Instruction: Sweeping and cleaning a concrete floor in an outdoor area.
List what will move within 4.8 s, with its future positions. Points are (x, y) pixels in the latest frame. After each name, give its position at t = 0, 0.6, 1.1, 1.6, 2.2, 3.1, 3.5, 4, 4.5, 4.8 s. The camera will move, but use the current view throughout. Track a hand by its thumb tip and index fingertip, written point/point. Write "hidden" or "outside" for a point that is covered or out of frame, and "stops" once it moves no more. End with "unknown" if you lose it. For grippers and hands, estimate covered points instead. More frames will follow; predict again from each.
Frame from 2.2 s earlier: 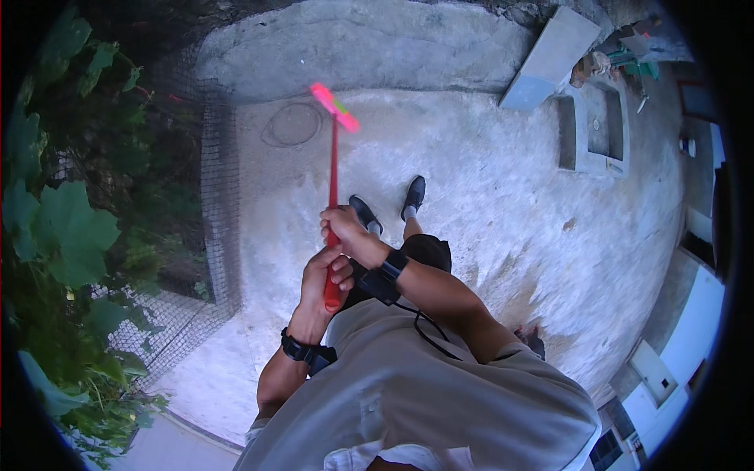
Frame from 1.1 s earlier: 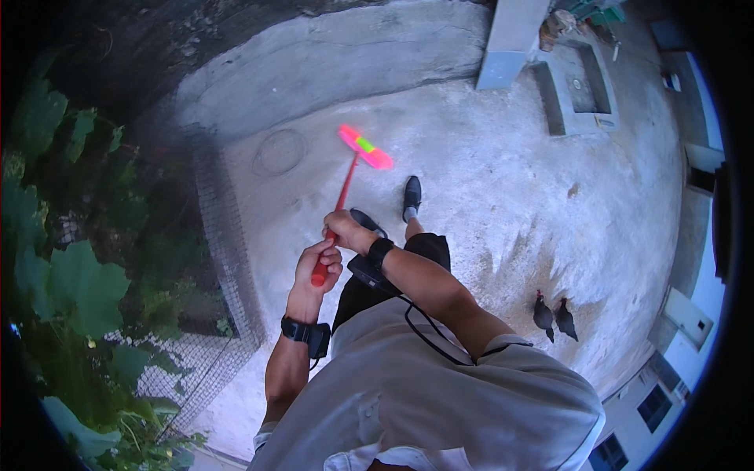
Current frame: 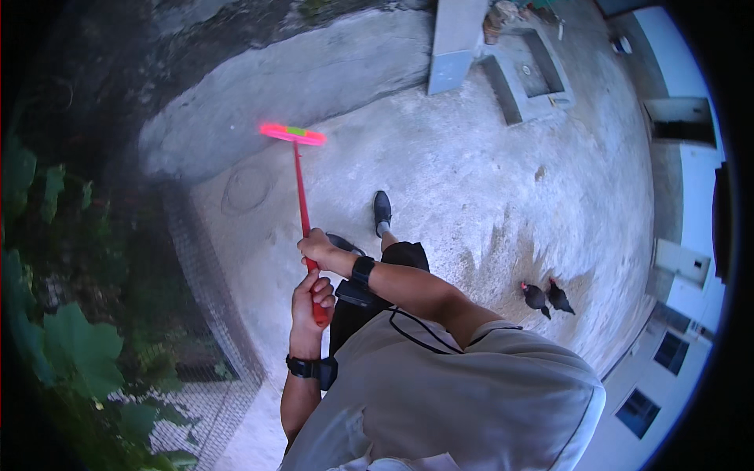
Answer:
pink broom with red handle: (302, 198) (374, 180) (500, 145) (499, 122) (503, 120) (501, 188) (506, 179) (501, 222) (515, 302) (486, 250)
left hand: (312, 270)/(316, 271) (354, 227)/(361, 237) (485, 170)/(482, 170) (482, 142)/(483, 146) (485, 150)/(483, 154) (476, 217)/(474, 217) (470, 208)/(471, 208) (471, 247)/(470, 246) (478, 320)/(477, 315) (451, 278)/(451, 275)
right hand: (302, 242)/(302, 242) (377, 230)/(379, 232) (510, 214)/(500, 208) (494, 150)/(490, 146) (504, 159)/(497, 156) (506, 226)/(506, 225) (511, 242)/(516, 240) (504, 270)/(501, 267) (504, 339)/(501, 340) (493, 309)/(492, 308)

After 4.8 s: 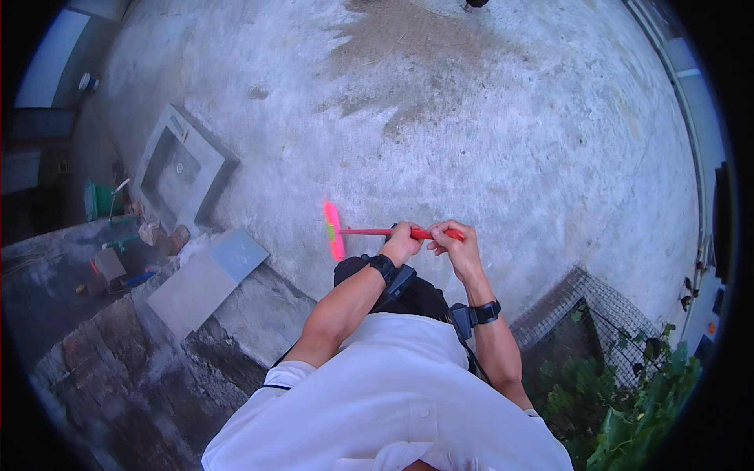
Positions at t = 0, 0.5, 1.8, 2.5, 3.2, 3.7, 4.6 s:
pink broom with red handle: (375, 231) (476, 157) (496, 91) (529, 129) (561, 153) (551, 74) (414, 98)
left hand: (421, 217)/(418, 220) (492, 177)/(484, 181) (481, 114)/(473, 111) (523, 118)/(515, 117) (537, 143)/(532, 146) (531, 78)/(527, 81) (441, 122)/(435, 125)
right hand: (435, 233)/(434, 235) (474, 242)/(479, 242) (462, 114)/(470, 115) (503, 77)/(510, 93) (539, 106)/(543, 116) (540, 68)/(545, 73) (462, 93)/(465, 94)

